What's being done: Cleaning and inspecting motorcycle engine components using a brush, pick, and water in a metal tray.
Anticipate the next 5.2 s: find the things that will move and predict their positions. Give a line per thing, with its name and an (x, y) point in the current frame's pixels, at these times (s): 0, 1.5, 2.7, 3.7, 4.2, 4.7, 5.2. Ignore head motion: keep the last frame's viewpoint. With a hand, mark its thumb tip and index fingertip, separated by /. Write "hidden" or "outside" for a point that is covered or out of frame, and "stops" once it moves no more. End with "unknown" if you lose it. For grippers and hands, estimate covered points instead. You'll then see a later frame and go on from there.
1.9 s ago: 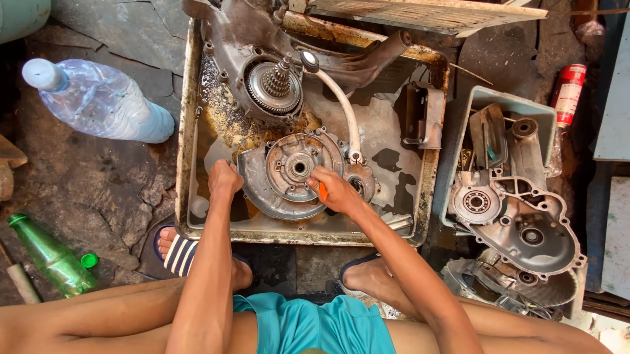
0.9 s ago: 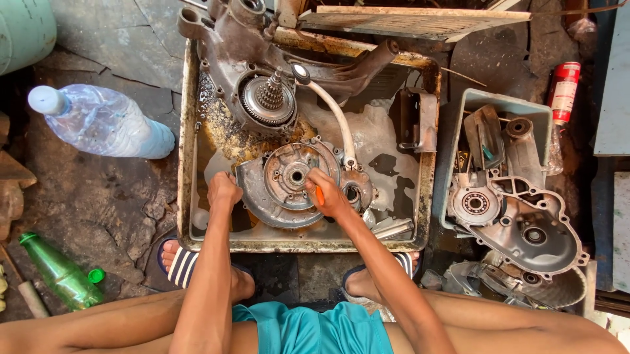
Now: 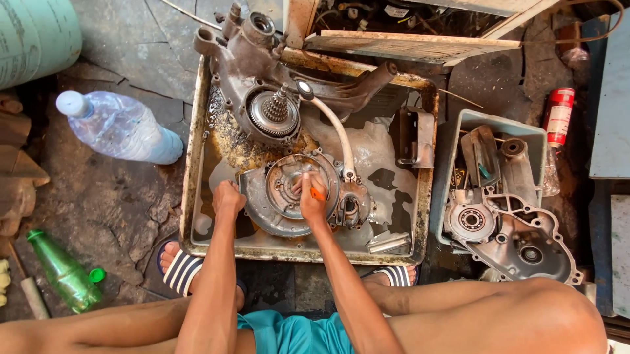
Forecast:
orange-handled brush: (316, 194) (304, 192) (310, 196) (313, 199) (310, 203) (304, 205) (326, 185)
right hand: (306, 174)/(295, 190) (289, 184)/(282, 200) (299, 195)/(299, 211) (302, 193)/(298, 209) (297, 195)/(293, 209) (293, 198)/(293, 211) (316, 174)/(314, 188)

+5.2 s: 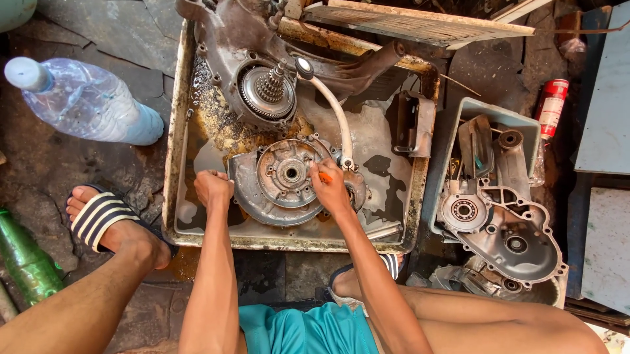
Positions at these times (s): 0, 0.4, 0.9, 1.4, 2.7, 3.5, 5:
orange-handled brush: (323, 176) (324, 175) (311, 175) (301, 176) (331, 176) (325, 160) (281, 168)
right hand: (313, 163)/(309, 178) (307, 161)/(301, 174) (295, 168)/(293, 179) (284, 175)/(290, 186) (313, 167)/(315, 175) (308, 148)/(304, 161) (262, 159)/(259, 170)

